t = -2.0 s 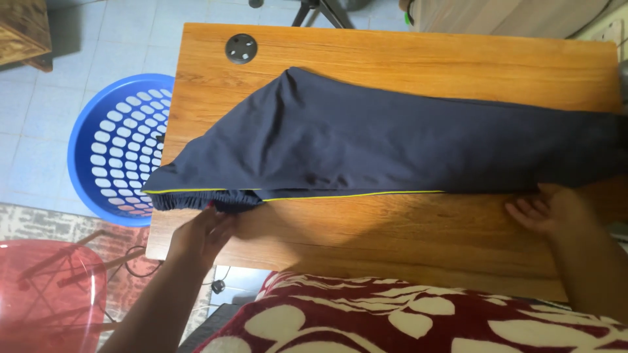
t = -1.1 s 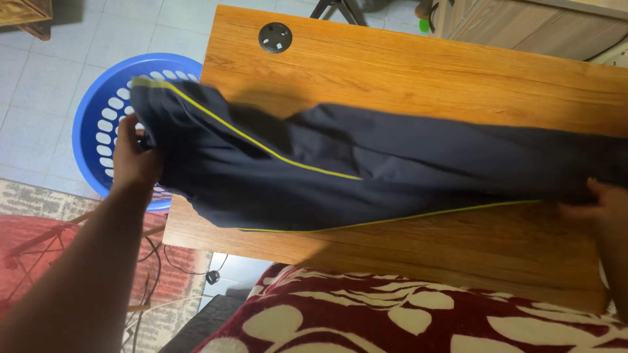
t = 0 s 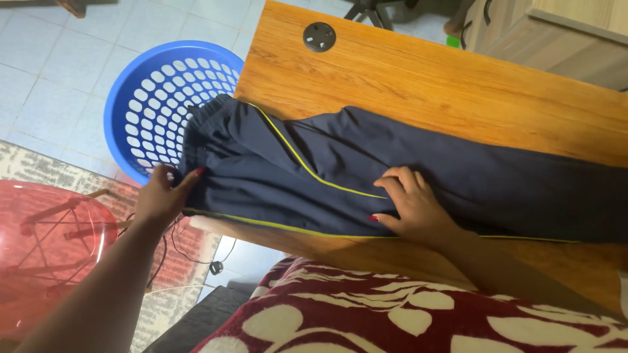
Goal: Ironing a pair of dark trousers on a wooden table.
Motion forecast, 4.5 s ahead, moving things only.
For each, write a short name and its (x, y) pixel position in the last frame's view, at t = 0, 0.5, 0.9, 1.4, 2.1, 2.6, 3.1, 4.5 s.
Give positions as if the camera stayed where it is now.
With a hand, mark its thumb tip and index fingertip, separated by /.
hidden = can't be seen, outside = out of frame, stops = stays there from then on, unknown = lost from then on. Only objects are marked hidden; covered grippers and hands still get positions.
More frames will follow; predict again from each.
dark navy trousers with yellow piping: (392, 178) (400, 186) (410, 189) (403, 190) (415, 180) (442, 177) (437, 171) (430, 166)
left hand: (196, 173)/(180, 170) (219, 148)/(202, 114) (228, 147)/(245, 130) (216, 241)/(215, 226) (222, 190)/(228, 193) (290, 132)/(279, 105) (231, 93)/(213, 101) (254, 146)/(260, 152)
right hand: (376, 213)/(376, 185) (404, 215)/(404, 192) (435, 221)/(434, 197) (439, 223)/(441, 196) (470, 230)/(478, 194) (492, 225)/(495, 189) (488, 225)/(490, 187) (548, 215)/(545, 215)

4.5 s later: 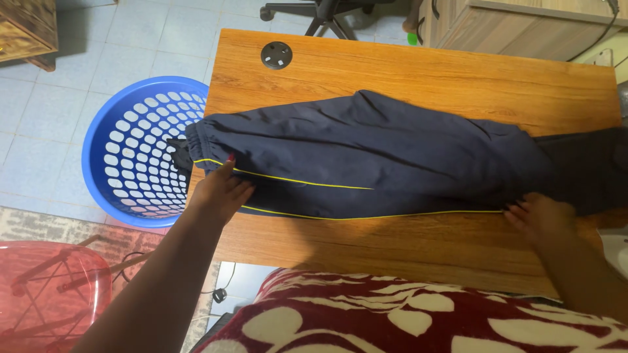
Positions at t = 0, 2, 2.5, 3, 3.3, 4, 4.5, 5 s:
dark navy trousers with yellow piping: (402, 162) (359, 177) (373, 180) (384, 146) (384, 146) (383, 155) (393, 164) (394, 165)
left hand: (230, 164)/(238, 169) (14, 111)/(47, 120) (90, 110)/(105, 118) (155, 136)/(172, 138) (200, 168)/(206, 180) (202, 174)/(210, 181) (195, 174)/(175, 182) (186, 186)/(193, 185)

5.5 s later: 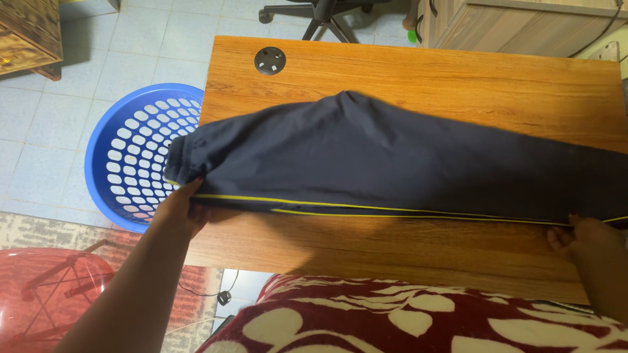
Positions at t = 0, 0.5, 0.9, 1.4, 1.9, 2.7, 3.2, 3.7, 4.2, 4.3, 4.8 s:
dark navy trousers with yellow piping: (397, 165) (394, 167) (378, 171) (375, 172) (376, 174) (380, 167) (409, 169) (411, 172) (381, 173) (380, 175) (389, 178)
left hand: (200, 183)/(197, 192) (229, 151)/(213, 131) (260, 168)/(243, 132) (256, 168)/(236, 135) (230, 148)/(225, 131) (252, 174)/(239, 139) (275, 208)/(254, 172) (241, 200)/(251, 207) (178, 211)/(184, 203) (188, 211)/(193, 204) (201, 217)/(206, 212)
right hand: (572, 216)/(573, 214) (525, 165)/(535, 180) (383, 100)/(375, 98) (369, 91)/(371, 97) (370, 108)/(377, 108) (398, 149)/(392, 123) (524, 200)/(551, 180) (584, 208)/(577, 214) (567, 211)/(567, 213) (567, 213)/(572, 218) (592, 199)/(587, 191)

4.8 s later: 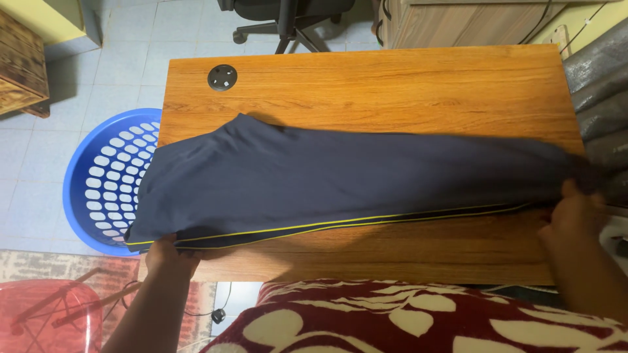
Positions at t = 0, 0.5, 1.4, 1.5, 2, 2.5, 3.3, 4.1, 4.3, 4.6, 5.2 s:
left hand: (171, 234)/(178, 228) (170, 235)/(179, 230) (162, 244)/(173, 233) (161, 245)/(172, 234) (163, 242)/(174, 234) (201, 189)/(184, 173) (266, 145)/(266, 130) (267, 139)/(269, 132) (271, 139)/(271, 132) (287, 153)/(290, 129) (315, 210)/(290, 165)
right hand: (547, 180)/(543, 173) (546, 198)/(567, 213) (498, 169)/(504, 158) (520, 174)/(523, 170) (525, 171)/(530, 163) (542, 166)/(551, 159) (540, 171)/(550, 166) unknown

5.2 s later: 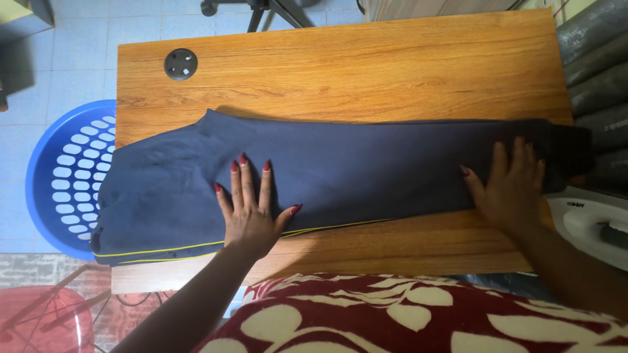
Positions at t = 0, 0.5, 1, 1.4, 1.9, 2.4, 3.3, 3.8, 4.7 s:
left hand: (299, 211)/(269, 164) (242, 210)/(200, 182) (197, 232)/(150, 214) (126, 234)/(130, 256) (121, 243)/(104, 258) (212, 191)/(187, 153) (256, 176)/(232, 134) (292, 214)/(271, 166) (328, 238)/(315, 187)
right hand: (461, 173)/(497, 142) (432, 183)/(450, 143) (387, 194)/(396, 158) (383, 197)/(393, 162) (362, 193)/(355, 160) (321, 193)/(320, 156) (397, 178)/(419, 145) (440, 165)/(453, 133) (449, 205)/(462, 169)

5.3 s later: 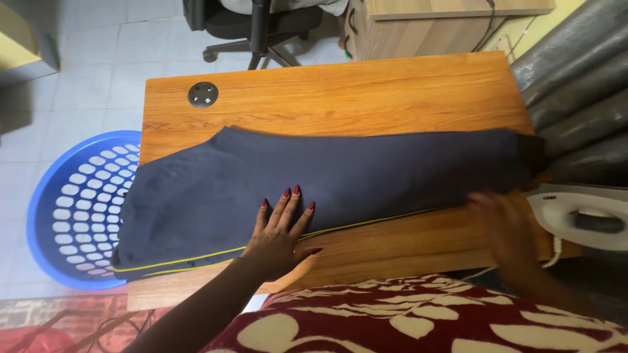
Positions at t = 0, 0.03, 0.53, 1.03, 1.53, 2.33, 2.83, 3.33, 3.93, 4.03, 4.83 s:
white electric iron: (583, 216) (583, 216) (583, 216) (491, 197) (384, 176) (383, 161) (415, 161) (436, 166) (464, 168) (467, 162) (476, 166)
left hand: (320, 251)/(313, 204) (319, 250)/(312, 204) (304, 214)/(293, 173) (295, 221)/(274, 173) (295, 220)/(269, 173) (294, 228)/(269, 176) unknown
right hand: (479, 203)/(474, 196) (493, 207)/(487, 202) unknown

